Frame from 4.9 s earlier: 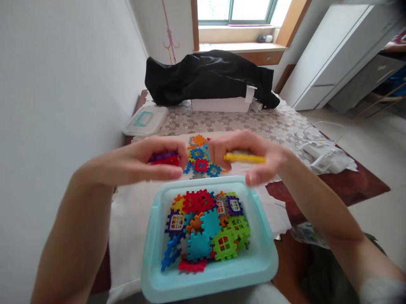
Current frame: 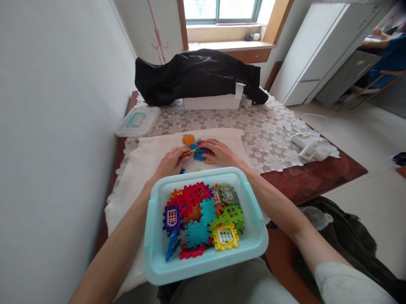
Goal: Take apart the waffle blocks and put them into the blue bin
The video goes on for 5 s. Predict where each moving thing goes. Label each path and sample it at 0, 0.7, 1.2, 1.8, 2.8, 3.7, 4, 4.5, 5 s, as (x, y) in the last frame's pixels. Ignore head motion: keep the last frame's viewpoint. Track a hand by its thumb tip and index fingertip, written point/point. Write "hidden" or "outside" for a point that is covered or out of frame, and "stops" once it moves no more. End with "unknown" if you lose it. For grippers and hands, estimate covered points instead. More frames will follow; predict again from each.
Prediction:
orange window, red and blue waffle blocks: (209, 156) (209, 152) (209, 153) (208, 149) (208, 149) (210, 149) (211, 146) (213, 146) (220, 151)
left hand: (188, 157)/(191, 152) (193, 166)/(192, 147) (190, 173)/(192, 149) (187, 160)/(191, 151) (193, 166)/(191, 164) (184, 168)/(185, 154) (186, 166)/(187, 158) (184, 174)/(183, 155) (182, 167)/(181, 155)
right hand: (202, 154)/(197, 148) (203, 154)/(199, 144) (202, 160)/(197, 144) (204, 153)/(201, 143) (204, 153)/(200, 144) (205, 154)/(205, 141) (207, 149)/(208, 141) (207, 143)/(210, 141) (217, 161)/(211, 140)

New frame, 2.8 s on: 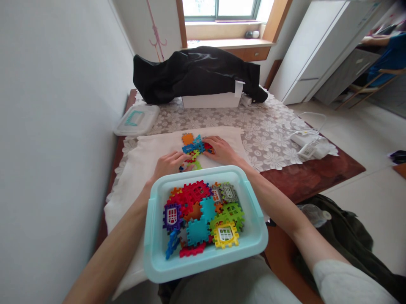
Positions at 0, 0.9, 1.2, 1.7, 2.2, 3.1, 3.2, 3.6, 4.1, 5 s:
orange window and blue waffle blocks: hidden (180, 163) (180, 163) (178, 161) (178, 160) (178, 161) (179, 161) (183, 162) (183, 160) (172, 169)
orange window, red and blue waffle blocks: (207, 148) (210, 147) (211, 145) (212, 144) (219, 150) (218, 149) stops
left hand: (193, 165)/(190, 162) (184, 167)/(184, 153) (185, 165)/(186, 157) (183, 172)/(182, 154) (181, 166)/(180, 154) (180, 171)/(179, 155) (179, 170)/(177, 156) (184, 169)/(181, 159) (185, 168)/(181, 160) (161, 174)/(166, 169)
right hand: (203, 152)/(200, 142) (205, 153)/(204, 139) (206, 148)/(207, 140) (207, 142)/(210, 139) (216, 160)/(210, 139) (220, 154)/(212, 146) (218, 155)/(213, 147) (215, 155)/(213, 146) (212, 155)/(210, 143) (213, 154)/(211, 144)

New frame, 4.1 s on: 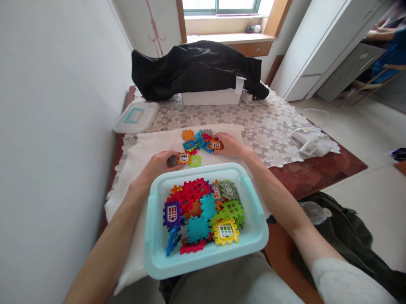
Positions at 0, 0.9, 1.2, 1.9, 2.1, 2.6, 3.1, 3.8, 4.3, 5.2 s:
orange window and blue waffle blocks: (183, 158) (172, 166) (168, 173) (183, 204) stops
orange window, red and blue waffle blocks: (216, 145) (216, 144) (216, 144) (216, 144) (215, 144) (212, 146) (209, 150) (205, 152) (204, 154) (204, 148)
left hand: (185, 166)/(181, 157) (161, 172)/(166, 166) (154, 184)/(162, 172) (178, 151)/(176, 149) (191, 155)/(185, 139) (195, 154)/(195, 146) (193, 155)/(193, 148) (196, 156)/(198, 143) (191, 155)/(191, 155) (193, 158)/(193, 152)
right hand: (213, 152)/(211, 140) (213, 152)/(211, 141) (213, 152)/(210, 141) (210, 150)/(209, 142) (210, 150)/(208, 143) (211, 151)/(203, 142) (207, 156)/(203, 149) (203, 159)/(200, 150) (200, 161)/(196, 154) (201, 153)/(201, 148)

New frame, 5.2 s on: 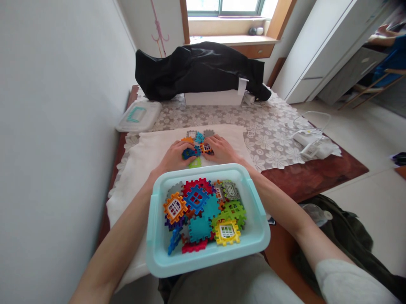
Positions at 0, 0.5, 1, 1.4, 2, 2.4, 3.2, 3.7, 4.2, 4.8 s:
orange window, red and blue waffle blocks: (206, 149) (208, 148) (208, 147) (208, 146) (211, 140) (203, 146) (198, 151) (202, 148) (223, 144) (233, 205)
left hand: (195, 158)/(195, 152) (196, 156)/(196, 148) (197, 157)/(196, 144) (195, 156)/(196, 144) (198, 156)/(199, 140) (201, 155)/(200, 139) (201, 153)/(193, 150) (195, 151)/(192, 146) (203, 165)/(195, 142) (201, 166)/(198, 143)
right hand: (203, 153)/(203, 148) (203, 153)/(206, 148) (204, 151)/(204, 146) (205, 151)/(205, 147) (204, 146)/(207, 140) (196, 150)/(198, 142) (199, 147)/(198, 153) (206, 138)/(202, 145) (237, 137)/(217, 141) (251, 173)/(220, 168)

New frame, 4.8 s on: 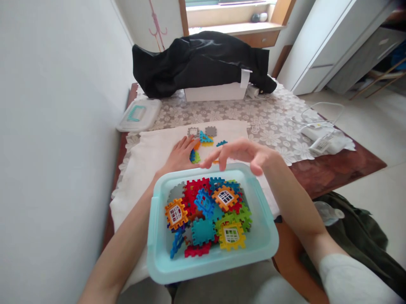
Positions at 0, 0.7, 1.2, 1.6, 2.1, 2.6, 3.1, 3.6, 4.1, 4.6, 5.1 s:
blue, green and orange waffle blocks: (195, 155) (191, 150) (190, 150) (192, 150) (190, 150) (188, 150) (186, 153) (178, 150) (177, 156) (178, 157) (177, 162)
orange window waffle block: (216, 156) (216, 156) (211, 154) (214, 150) (214, 147) (215, 144) (217, 143) (217, 140) (219, 140) (221, 151) (217, 146)
left hand: (203, 164)/(200, 140) (199, 155)/(197, 142) (193, 146)/(192, 143) (202, 162)/(198, 141) (199, 159)/(191, 142) (191, 162)/(190, 147) (184, 163)/(185, 151) (180, 157)/(181, 145) (181, 163)/(181, 154) (183, 161)/(186, 154) (184, 155)/(185, 155)
right hand: (257, 176)/(222, 168) (221, 161)/(216, 143) (210, 157)/(208, 143) (210, 151)/(205, 146) (210, 153)/(211, 139) (213, 149)/(213, 142) (215, 149)/(214, 141) (213, 145)/(215, 140) (214, 146)/(215, 138) (223, 157)/(217, 152) (213, 153)/(207, 142)

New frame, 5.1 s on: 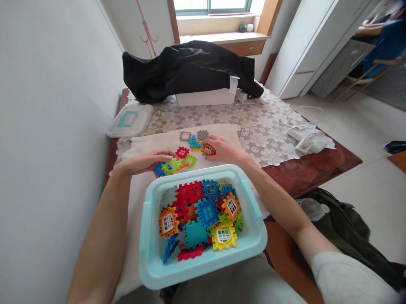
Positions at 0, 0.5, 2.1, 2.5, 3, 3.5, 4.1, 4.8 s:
blue, green and orange waffle blocks: (170, 166) (167, 168) (177, 155) (177, 154) (171, 152) (161, 146) stops
orange window waffle block: (209, 149) (206, 152) (203, 157) (200, 157) (206, 150) (199, 163) hidden hidden
left hand: (176, 160)/(178, 160) (172, 157)/(177, 157) (177, 147)/(181, 152) (177, 147)/(183, 149) (169, 143)/(177, 146) (158, 137)/(169, 139) stops
right hand: (206, 157)/(200, 146) (205, 158)/(197, 148) (201, 161)/(194, 154) (199, 162)/(193, 157) (201, 155)/(196, 147) (194, 169)/(191, 165) unknown

